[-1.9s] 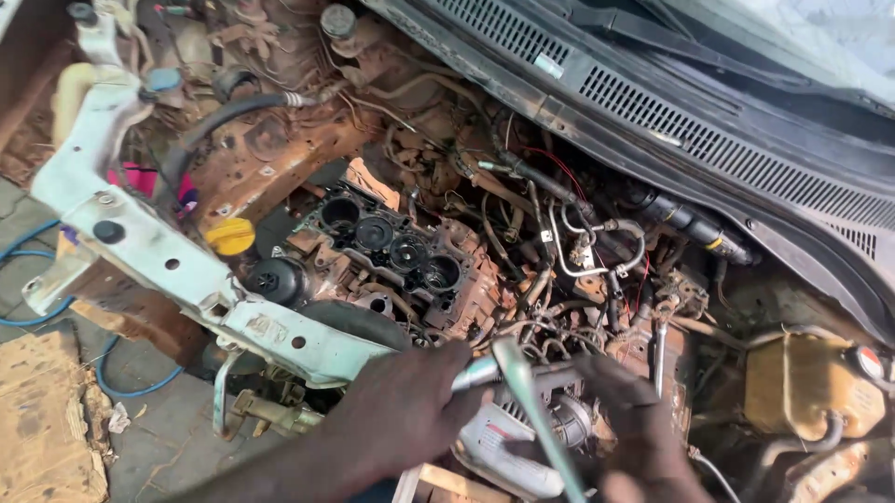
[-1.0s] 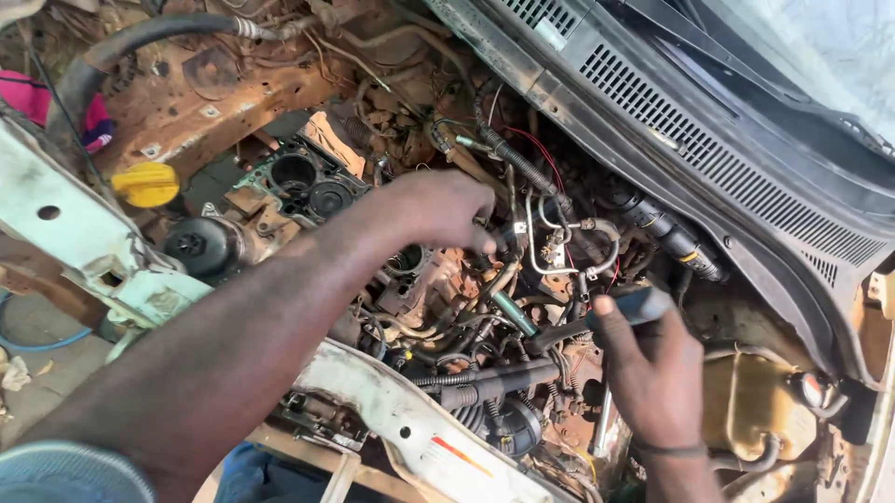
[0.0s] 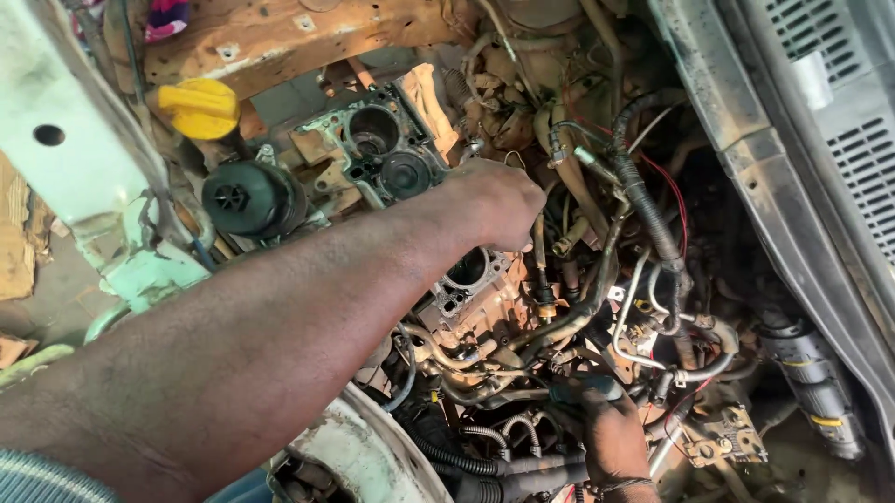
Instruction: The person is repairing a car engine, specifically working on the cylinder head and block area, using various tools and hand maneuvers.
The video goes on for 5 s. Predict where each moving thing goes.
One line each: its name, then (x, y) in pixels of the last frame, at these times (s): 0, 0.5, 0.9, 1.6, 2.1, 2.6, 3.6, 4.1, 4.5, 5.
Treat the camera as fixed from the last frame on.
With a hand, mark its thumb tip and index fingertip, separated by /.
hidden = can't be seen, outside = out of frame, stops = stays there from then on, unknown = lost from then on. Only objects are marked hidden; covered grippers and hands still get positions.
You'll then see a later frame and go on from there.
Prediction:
ratchet wrench with dark blue grip and socket extension: (576, 393) (551, 368) (552, 368) (554, 408) (542, 370) (549, 378) (564, 374) (563, 374) (558, 385) (550, 382)
left hand: (522, 244)/(512, 216) (508, 242)/(510, 219) (494, 242)/(509, 233) (496, 248)/(505, 245) (494, 253)/(500, 249) (497, 257)/(504, 249) (508, 266)/(513, 257) (506, 259)/(509, 252) (511, 261)/(522, 255) (335, 289)/(305, 238)
right hand: (591, 389)/(584, 377) (589, 332)/(576, 345) (590, 335)/(579, 336) (573, 406)/(576, 392) (585, 322)/(565, 328) (593, 350)/(576, 346) (581, 368)/(613, 335) (607, 339)/(605, 339) (611, 334)/(600, 332) (628, 324)/(610, 337)

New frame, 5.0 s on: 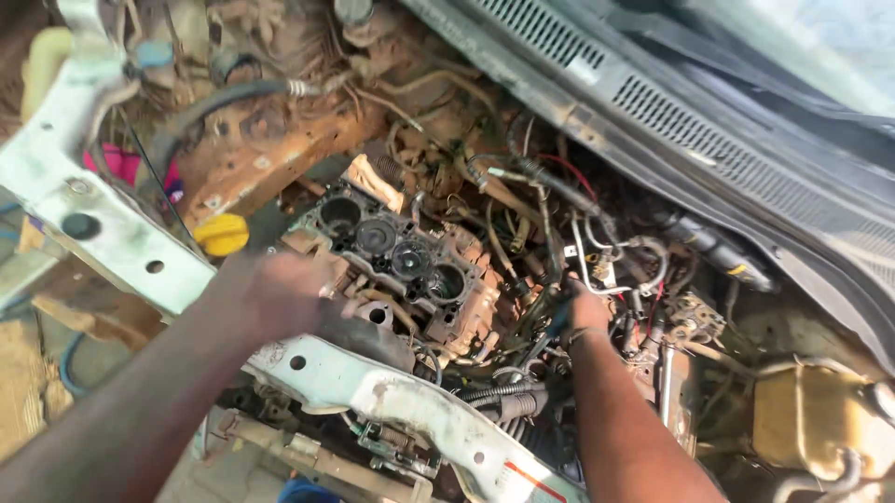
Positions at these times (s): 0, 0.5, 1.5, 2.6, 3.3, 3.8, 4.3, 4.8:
ratchet wrench with dark blue grip and socket extension: (545, 340) (543, 335) (549, 345) (534, 343) (527, 341) (532, 340) (547, 338) (532, 371)
left hand: (362, 294)/(331, 279) (336, 311)/(312, 320) (338, 319)/(307, 316) (334, 305)/(308, 308) (328, 294)/(303, 305) (334, 297)/(318, 294) (337, 302)/(321, 284) (334, 307)/(307, 300)
right hand: (576, 270)/(569, 285) (573, 271)/(563, 283) (587, 295)/(578, 306) (554, 297)/(565, 307) (547, 307)/(555, 313) (551, 327)/(543, 317) (547, 341)/(547, 333) (523, 381)/(538, 362)

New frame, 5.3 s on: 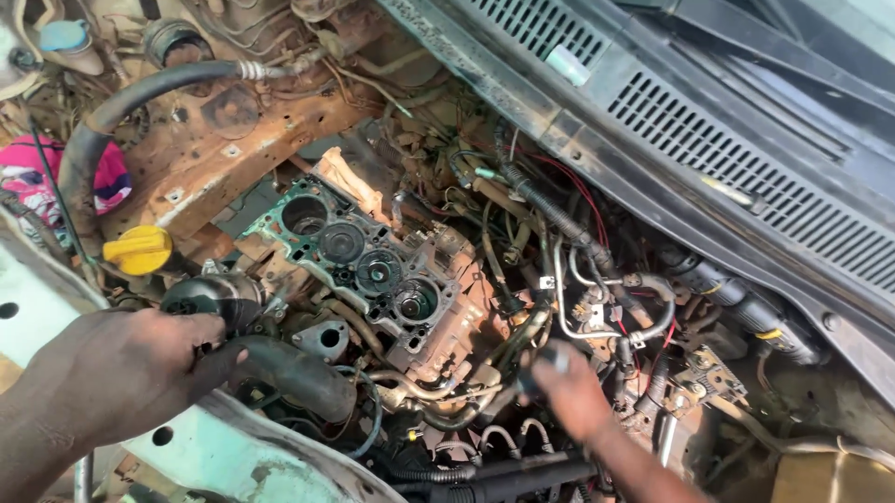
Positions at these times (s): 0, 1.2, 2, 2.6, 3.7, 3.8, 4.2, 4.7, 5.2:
ratchet wrench with dark blue grip and socket extension: (524, 383) (529, 385) (524, 453) hidden (502, 466) (526, 422) (509, 463) (533, 422) (531, 382)
left hand: (237, 365)/(200, 366) (231, 369)/(210, 370) (242, 378)/(215, 361) (244, 381)/(222, 358) (241, 373)/(194, 381) (244, 376)/(201, 378) (247, 372)/(205, 372) (255, 370)/(210, 375) (254, 374)/(198, 378)
right hand: (526, 372)/(528, 377) (535, 364)/(531, 375) (512, 468)/(525, 441) unknown

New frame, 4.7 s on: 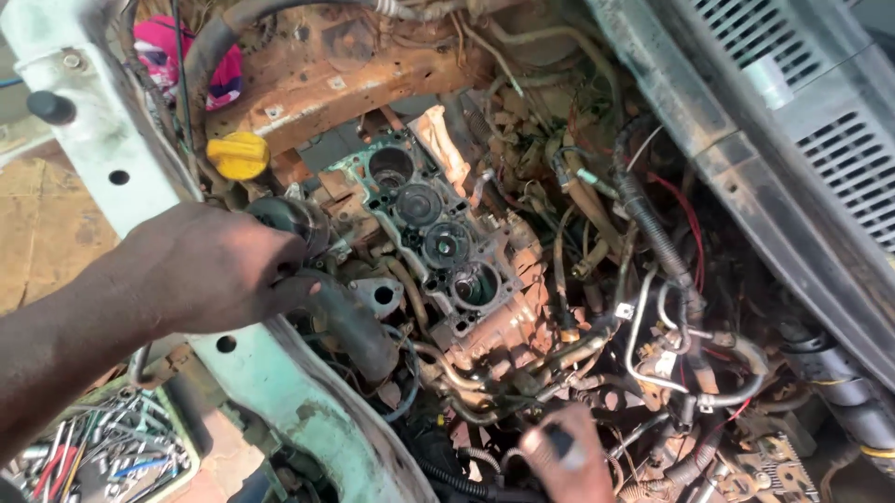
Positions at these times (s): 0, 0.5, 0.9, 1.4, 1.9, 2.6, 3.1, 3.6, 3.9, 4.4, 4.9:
ratchet wrench with dark blue grip and socket extension: (551, 439) (555, 399) (560, 400) (563, 422) (522, 436) (562, 380) (564, 379) (564, 379) (528, 419) (540, 426) (513, 425)
left hand: (318, 294)/(270, 286) (318, 298)/(261, 285) (317, 296)/(274, 277) (310, 293)/(268, 278) (284, 277)/(282, 245) (288, 267)/(253, 252) (298, 266)/(260, 251) (292, 269)/(259, 251) (288, 269)/(256, 255) (290, 269)/(266, 249) (426, 308)/(405, 293)
right hand: (531, 435)/(541, 428) (610, 368)/(584, 382) (606, 367)/(592, 391) (570, 413)/(572, 410) (510, 433)/(524, 418) (588, 346)/(580, 374) (593, 348)/(583, 367) (579, 375)/(570, 386) (518, 453)/(515, 416) (529, 442)/(536, 417) (511, 449)/(522, 408)

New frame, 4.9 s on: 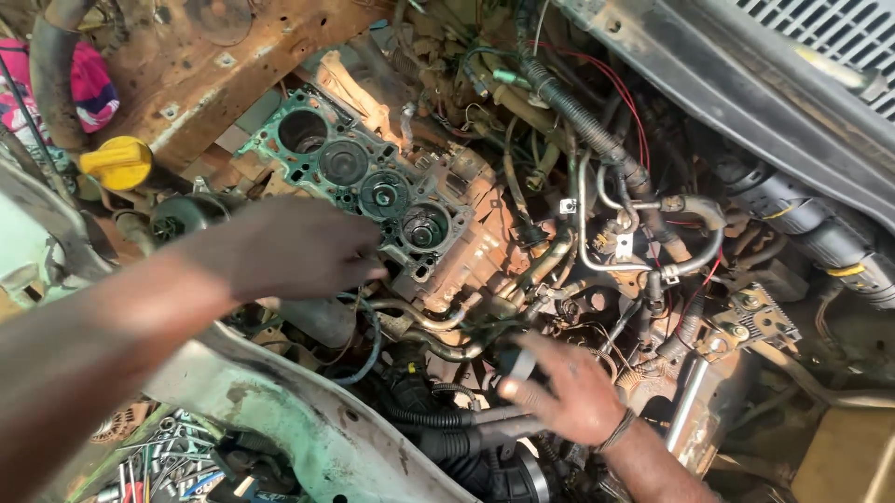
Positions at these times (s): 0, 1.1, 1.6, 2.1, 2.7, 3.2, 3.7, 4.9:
ratchet wrench with dark blue grip and socket extension: (509, 361) (516, 376) (541, 358) (555, 314) (560, 324) (528, 377) (530, 390) (549, 363)
left hand: (378, 272)/(358, 264) (539, 325)/(503, 304) (546, 312)/(507, 299) (544, 316)/(505, 287) (549, 322)/(515, 303) (548, 320)/(513, 302) stops
right hand: (510, 384)/(517, 343) (512, 412)/(513, 352) (547, 347)/(549, 334) (591, 275)/(582, 298) (578, 321)/(568, 323) (524, 398)/(534, 348) (515, 410)/(529, 369) (537, 366)/(544, 354)

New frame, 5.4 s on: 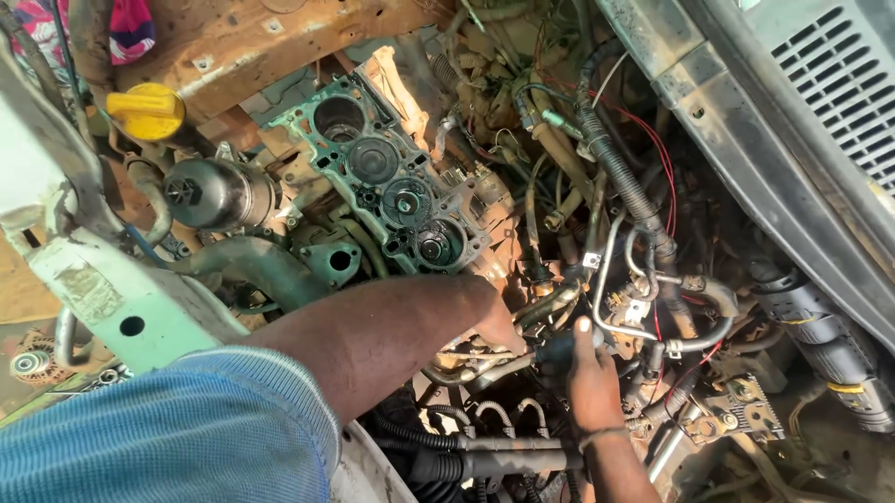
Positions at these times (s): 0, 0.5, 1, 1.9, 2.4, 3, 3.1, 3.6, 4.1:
ratchet wrench with dark blue grip and socket extension: (540, 356) (482, 444) (540, 356) (488, 435) (498, 434) (551, 393) (553, 364) (487, 440) (548, 356)
left hand: (512, 351)/(497, 335) (533, 362)/(505, 341) (537, 359)/(503, 328) (532, 361)/(500, 331) (522, 360)/(504, 339) (538, 367)/(501, 330) (537, 364)/(500, 336) stops
right hand: (586, 327)/(558, 347) (469, 460)/(476, 408) (581, 334)/(561, 347) (475, 440)/(509, 391) (474, 443)/(501, 400) (531, 396)/(536, 382) (578, 348)/(567, 354) (472, 470)/(484, 413) (582, 335)/(562, 350)

